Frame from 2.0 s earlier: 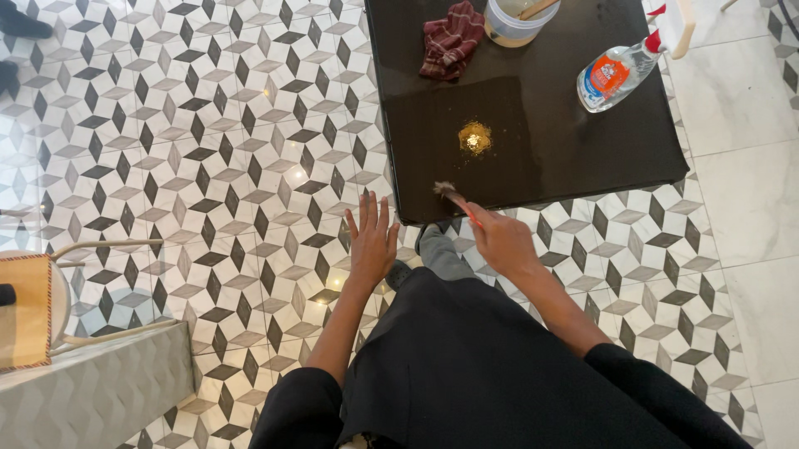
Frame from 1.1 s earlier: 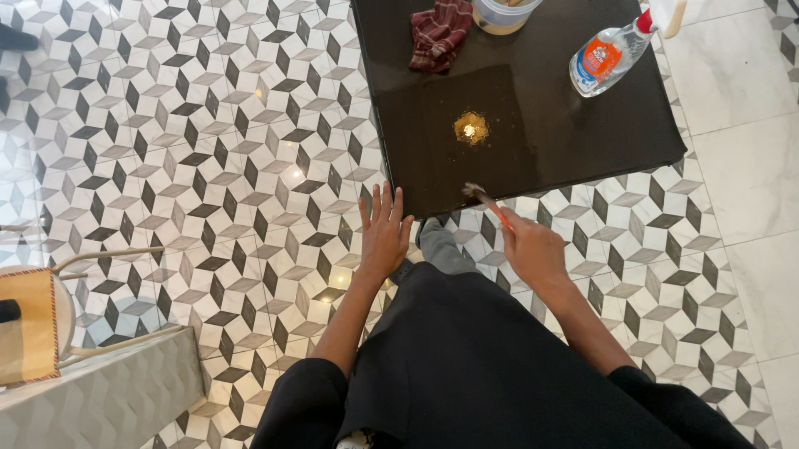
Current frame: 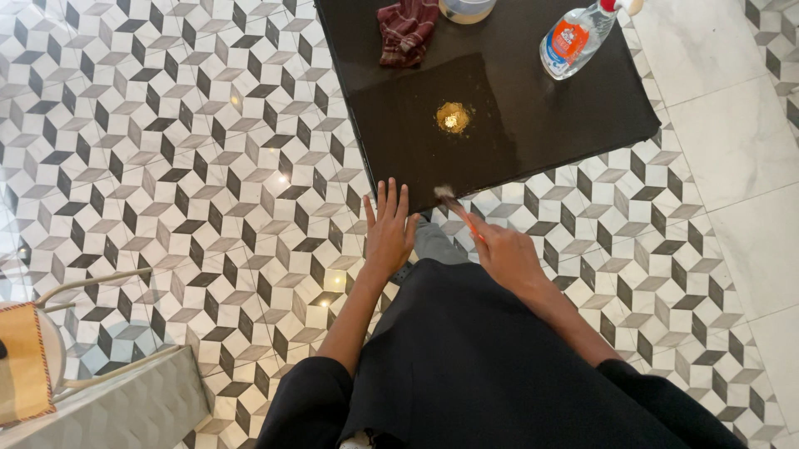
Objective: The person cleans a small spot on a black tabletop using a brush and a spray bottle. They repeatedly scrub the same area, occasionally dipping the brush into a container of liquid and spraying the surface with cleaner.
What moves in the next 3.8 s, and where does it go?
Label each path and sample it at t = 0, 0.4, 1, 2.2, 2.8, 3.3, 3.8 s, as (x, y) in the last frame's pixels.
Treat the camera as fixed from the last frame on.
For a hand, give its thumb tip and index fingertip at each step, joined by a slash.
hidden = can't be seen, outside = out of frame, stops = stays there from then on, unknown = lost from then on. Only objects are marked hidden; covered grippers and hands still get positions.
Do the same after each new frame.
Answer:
red-handled paintbrush: (462, 212) (476, 211) (496, 217) (512, 212) (505, 185) (486, 185) (486, 184)
left hand: (416, 216)/(403, 185) (423, 221)/(410, 191) (435, 213)/(425, 182) (440, 211)/(432, 180) (436, 207)/(427, 176) stops
right hand: (479, 235)/(474, 211) (488, 241)/(486, 215) (510, 244)/(509, 220) (521, 238)/(521, 214) (510, 215)/(512, 191) (495, 210)/(494, 183) (497, 210)/(497, 187)

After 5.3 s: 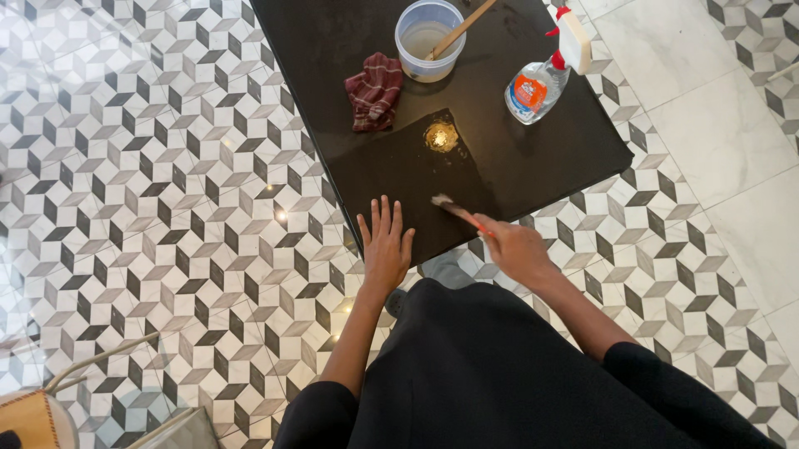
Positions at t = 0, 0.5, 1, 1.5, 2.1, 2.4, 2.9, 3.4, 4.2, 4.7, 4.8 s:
red-handled paintbrush: (462, 215) (461, 197) (465, 199) (472, 205) (497, 176) (502, 188) (497, 158) (501, 149) (481, 173) (502, 145) (501, 136)
left hand: (411, 230)/(396, 203) (397, 236)/(381, 210) (409, 238)/(395, 211) (418, 234)/(402, 207) (439, 215)/(422, 188) (441, 208)/(423, 182) (439, 206)/(418, 181) (436, 201)/(416, 175) (427, 200)/(407, 175) stops
right hand: (483, 233)/(479, 212) (480, 216)/(476, 196) (483, 218)/(480, 200) (493, 222)/(488, 202) (516, 201)/(511, 180) (520, 205)/(513, 185) (517, 177)/(510, 160) (518, 168)/(512, 151) (503, 188)/(496, 169) (519, 165)/(513, 148) (517, 156)/(512, 139)

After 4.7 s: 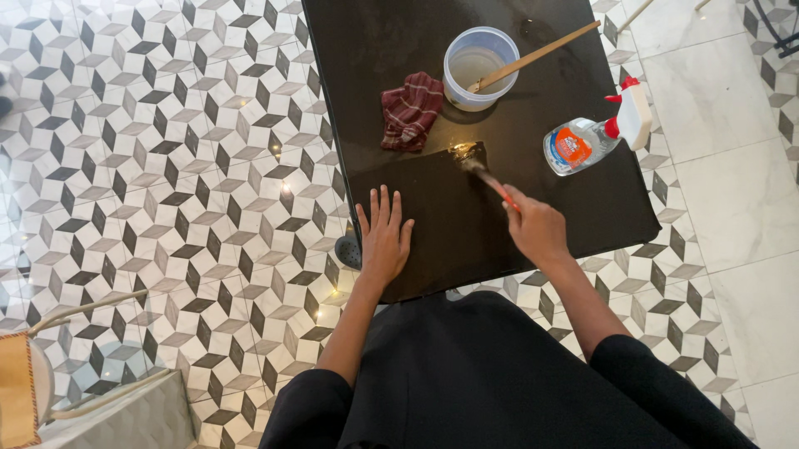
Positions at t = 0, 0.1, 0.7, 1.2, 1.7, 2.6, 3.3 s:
red-handled paintbrush: (493, 182) (494, 173) (443, 195) (424, 198) (426, 199) (419, 203) (437, 195)
left hand: (410, 222)/(395, 193) (411, 223)/(395, 193) (401, 222)/(385, 193) (396, 222)/(379, 193) (393, 222)/(375, 194) (392, 225)/(374, 197) (392, 227)/(373, 201)
right hand: (505, 206)/(503, 187) (505, 197)/(504, 178) (461, 216)/(457, 196) (443, 220)/(438, 198) (439, 221)/(433, 197) (434, 222)/(427, 199) (451, 215)/(444, 193)

